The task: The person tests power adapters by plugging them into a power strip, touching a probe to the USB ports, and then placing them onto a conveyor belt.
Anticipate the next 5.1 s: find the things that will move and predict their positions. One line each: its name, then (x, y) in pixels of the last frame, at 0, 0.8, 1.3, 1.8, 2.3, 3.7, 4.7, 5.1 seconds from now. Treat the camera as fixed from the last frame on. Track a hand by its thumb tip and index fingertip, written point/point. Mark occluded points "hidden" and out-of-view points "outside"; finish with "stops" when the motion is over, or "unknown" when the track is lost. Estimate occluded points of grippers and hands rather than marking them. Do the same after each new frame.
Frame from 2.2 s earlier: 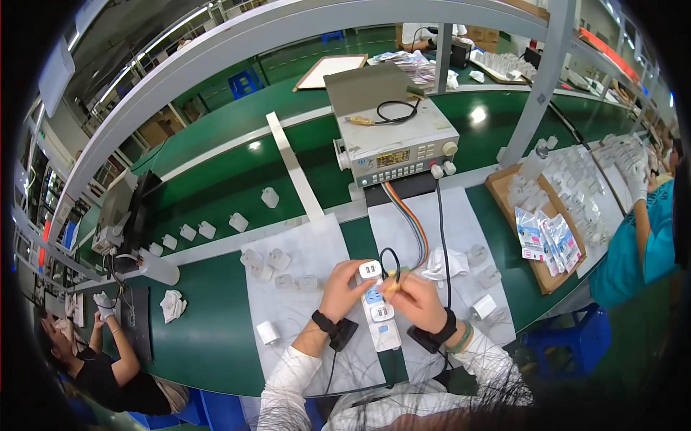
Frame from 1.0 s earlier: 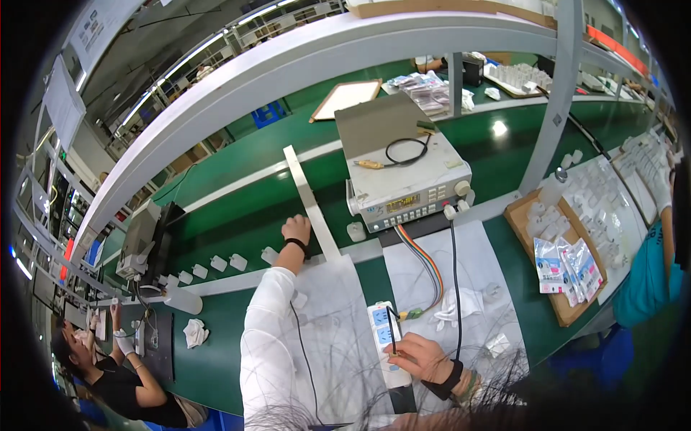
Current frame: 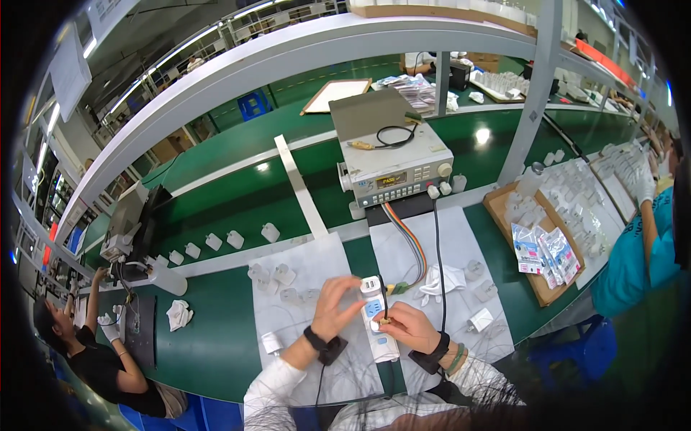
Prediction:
test probe with yellow tip and black cable: (384, 321) (374, 282) (371, 286) (372, 285) (369, 280) (389, 320) (384, 325) (383, 322)
white USB power adapter: (377, 324) (358, 307) (336, 212) (344, 211) (344, 211) hidden hidden hidden
white USB power adapter: (370, 286) (370, 286) (370, 286) (370, 286) (370, 286) (358, 272) (348, 210) (348, 210)
white USB power adapter: (270, 232) (270, 232) (270, 232) (287, 214) (368, 311) (378, 324) stops
white USB power adapter: (234, 239) (234, 239) (234, 239) (234, 239) (234, 239) (234, 239) (288, 215) (362, 274)
left hand: (365, 302)/(360, 280) (372, 326)/(371, 301) (334, 214)/(333, 208) (286, 228)/(287, 219) (373, 327)/(372, 306) (363, 285)/(356, 262) (284, 220)/(289, 213) (370, 286)/(366, 269)
right hand: (381, 329)/(378, 317) (372, 287)/(370, 278) (368, 293)/(366, 282) (371, 294)/(369, 283) (369, 287)/(365, 278) (385, 325)/(384, 317) (379, 334)/(376, 323) (380, 331)/(376, 320)

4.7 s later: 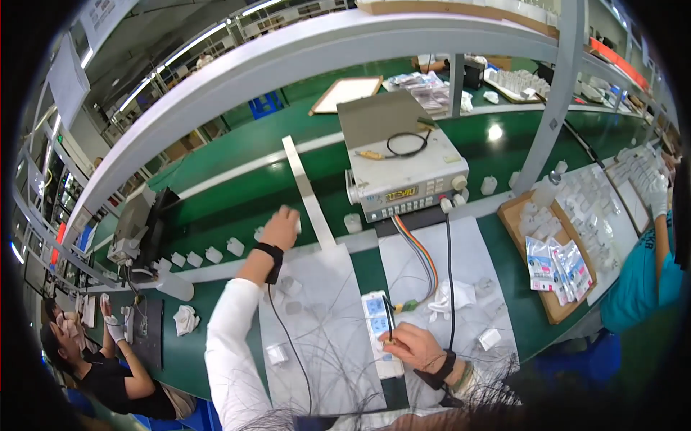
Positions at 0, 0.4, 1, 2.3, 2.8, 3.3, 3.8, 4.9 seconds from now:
test probe with yellow tip and black cable: (391, 342) (390, 339) (390, 340) (379, 299) (376, 302) (375, 293) (380, 294) (391, 344)
white USB power adapter: (385, 340) (385, 340) (381, 342) (334, 286) stops
white USB power adapter: (296, 225) (370, 293) (370, 305) (370, 305) (370, 305) (370, 305) (373, 303) (347, 224)
white USB power adapter: (260, 234) (260, 234) (260, 234) (260, 234) (288, 230) (381, 338) (385, 342) (385, 342)
left hand: (293, 228)/(298, 220) (378, 301)/(375, 283) (385, 350)/(389, 330) (330, 282)/(333, 266) (284, 234)/(284, 225) (383, 345)/(379, 325) (377, 313)/(373, 293) (341, 227)/(343, 219)
right hand: (385, 351)/(382, 339) (386, 348)/(383, 336) (387, 346)/(384, 335) (376, 306)/(376, 295) (373, 309)/(375, 298) (374, 302)/(376, 290) (377, 302)/(377, 293) (385, 350)/(384, 339)

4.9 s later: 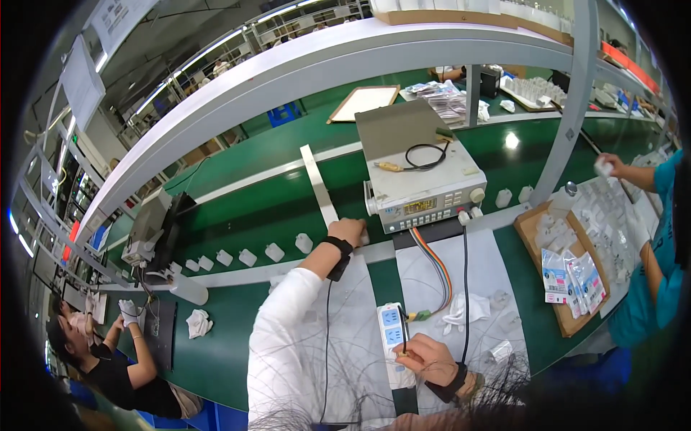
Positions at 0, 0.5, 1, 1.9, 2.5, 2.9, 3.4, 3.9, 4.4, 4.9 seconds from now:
test probe with yellow tip and black cable: (404, 353) (404, 351) (402, 348) (402, 301) (392, 310) (394, 311) (399, 303) (394, 301) (418, 319) (407, 348)
white USB power adapter: (397, 353) (397, 353) (397, 353) (397, 354) (356, 233) (374, 237) (374, 237) (374, 237) (374, 237) hidden
white USB power adapter: (303, 244) (321, 235) (386, 310) (387, 313) (387, 313) (387, 313) (387, 313) (387, 313) (392, 309) (369, 265)
white USB power adapter: (274, 252) (274, 252) (274, 252) (274, 252) (274, 252) (306, 278) (345, 307) (401, 353) stops
left hand: (357, 236)/(360, 228) (317, 241)/(318, 226) (391, 317)/(384, 293) (399, 361)/(406, 342) (355, 238)/(357, 225) (314, 243)/(315, 240) (356, 315)/(352, 286) (397, 358)/(402, 334) (395, 320)/(392, 302) (373, 278)/(369, 252)
right hand: (398, 359)/(397, 349) (400, 360)/(399, 348) (398, 357)/(397, 344) (399, 310)/(397, 301) (389, 317)/(389, 307) (391, 319)/(393, 308) (396, 312)/(394, 301) (391, 311)/(391, 300) (411, 325)/(408, 316) (402, 355)/(403, 343)

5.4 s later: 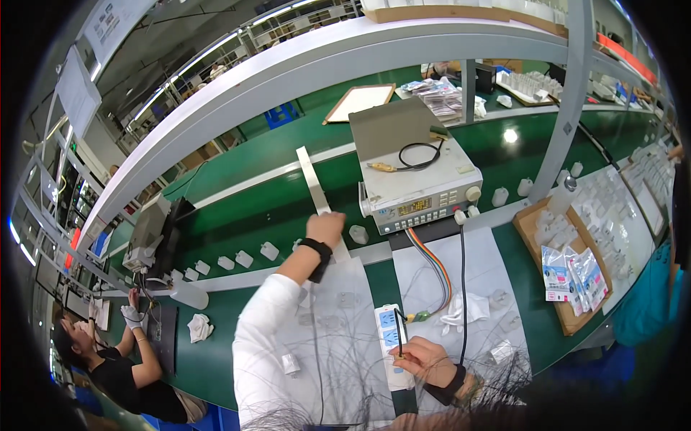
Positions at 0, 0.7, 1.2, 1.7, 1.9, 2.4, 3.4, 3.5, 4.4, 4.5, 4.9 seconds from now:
test probe with yellow tip and black cable: (401, 357) (403, 350) (399, 348) (402, 301) (397, 299) (390, 309) (388, 307) (387, 307) (409, 317) (413, 334) (407, 350)
white USB power adapter: (395, 359) (395, 359) (395, 359) (395, 355) (391, 357) (347, 229) (362, 248) (362, 248) (362, 248) (362, 248) hidden
white USB power adapter: (298, 245) (368, 296) (379, 317) (379, 317) (379, 317) (379, 317) (379, 317) (379, 317) (386, 311) (388, 311) (370, 301)
white USB power adapter: (269, 251) (269, 251) (269, 251) (269, 251) (269, 251) (269, 251) (371, 339) (373, 342) (391, 356) stops
left hand: (340, 230)/(342, 225) (376, 304)/(372, 284) (386, 326)/(384, 304) (402, 359)/(409, 339) (400, 361)/(407, 340) (350, 236)/(351, 221) (380, 344)/(379, 323) (382, 347)/(381, 327) (388, 324)/(386, 304) (390, 321)/(387, 302) (379, 311)/(373, 289)
right hand: (394, 365)/(393, 351) (399, 359)/(396, 346) (396, 358)/(393, 345) (400, 310)/(397, 301) (393, 308)/(391, 299) (385, 315)/(386, 306) (384, 313)/(386, 305) (384, 314)/(386, 306) (402, 325)/(399, 318) (406, 339)/(405, 333) (400, 355)/(401, 347)

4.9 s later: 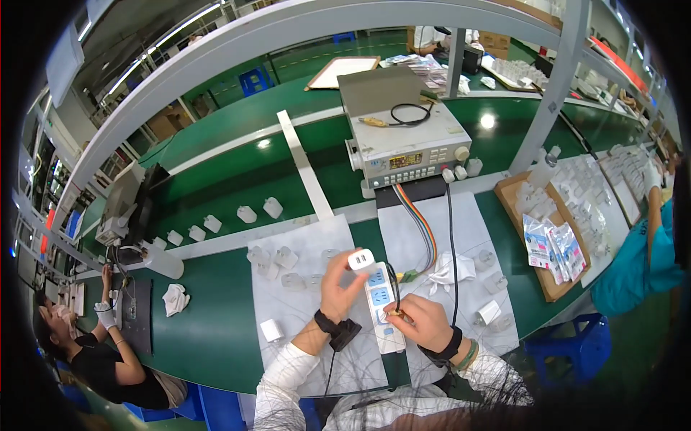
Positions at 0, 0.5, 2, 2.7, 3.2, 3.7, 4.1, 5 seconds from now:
test probe with yellow tip and black cable: (396, 312) (387, 318) (388, 312) (383, 260) (377, 271) (373, 274) (377, 266) (398, 270)
white USB power adapter: (361, 259) (334, 197) (356, 191) (356, 191) hidden hidden hidden hidden
white USB power adapter: (385, 315) (385, 315) (385, 315) (385, 315) (337, 186) (355, 183) stops
white USB power adapter: (273, 207) (273, 207) (375, 274) (370, 274) (370, 274) (370, 274) (370, 274) (376, 270)
white USB power adapter: (246, 213) (246, 213) (246, 213) (246, 213) (246, 213) (316, 252) (361, 275) (387, 315)
left hand: (365, 273)/(359, 250) (328, 195)/(329, 185) (374, 286)/(369, 262) (386, 324)/(389, 302) (332, 195)/(334, 183) (287, 208)/(286, 202) (353, 290)/(349, 264) (376, 286)/(373, 264)
right hand: (390, 318)/(390, 309) (383, 325)/(381, 313) (385, 321)/(381, 308) (380, 270)/(377, 262) (373, 279)/(373, 268) (370, 282)/(369, 270) (374, 274)/(373, 263) (390, 284)/(389, 275)

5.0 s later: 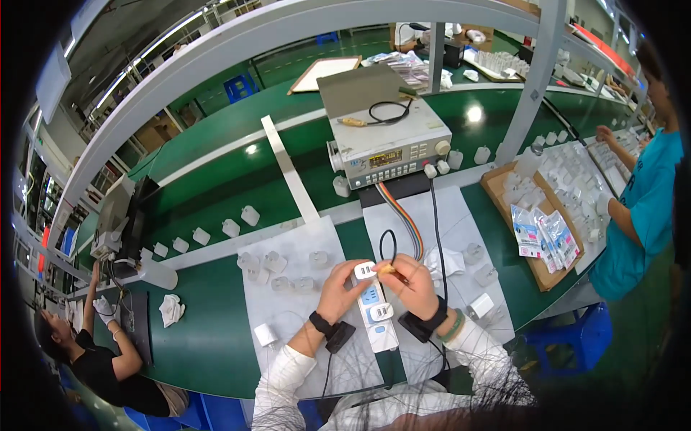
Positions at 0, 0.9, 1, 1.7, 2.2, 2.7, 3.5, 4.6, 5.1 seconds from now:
test probe with yellow tip and black cable: (387, 268) (379, 315) (377, 316) (380, 317) (380, 311) (381, 313) (369, 267) hidden (365, 267)
white USB power adapter: (365, 269) (331, 193) (323, 189) (338, 190) (338, 190) (338, 190) hidden hidden hidden
white USB power adapter: (380, 311) (380, 311) (380, 311) (380, 311) (380, 311) (374, 316) (319, 198) (338, 192) (338, 192)
white USB power adapter: (249, 215) (249, 215) (249, 215) (289, 200) (360, 262) (360, 273) stops
white USB power adapter: (230, 228) (230, 228) (230, 228) (230, 228) (230, 228) (230, 228) (230, 228) (351, 292) (373, 313)
left hand: (367, 285)/(363, 264) (324, 210)/(325, 187) (319, 198)/(320, 180) (284, 211)/(287, 201) (363, 279)/(359, 257) (372, 320)/(374, 297) (320, 219)/(318, 192) (349, 302)/(346, 278) (367, 319)/(366, 291)
right hand: (380, 282)/(378, 274) (376, 320)/(375, 310) (374, 322)/(372, 312) (376, 325)/(376, 313) (376, 321)/(375, 307) (378, 320)/(376, 307) (365, 276)/(364, 266) unknown

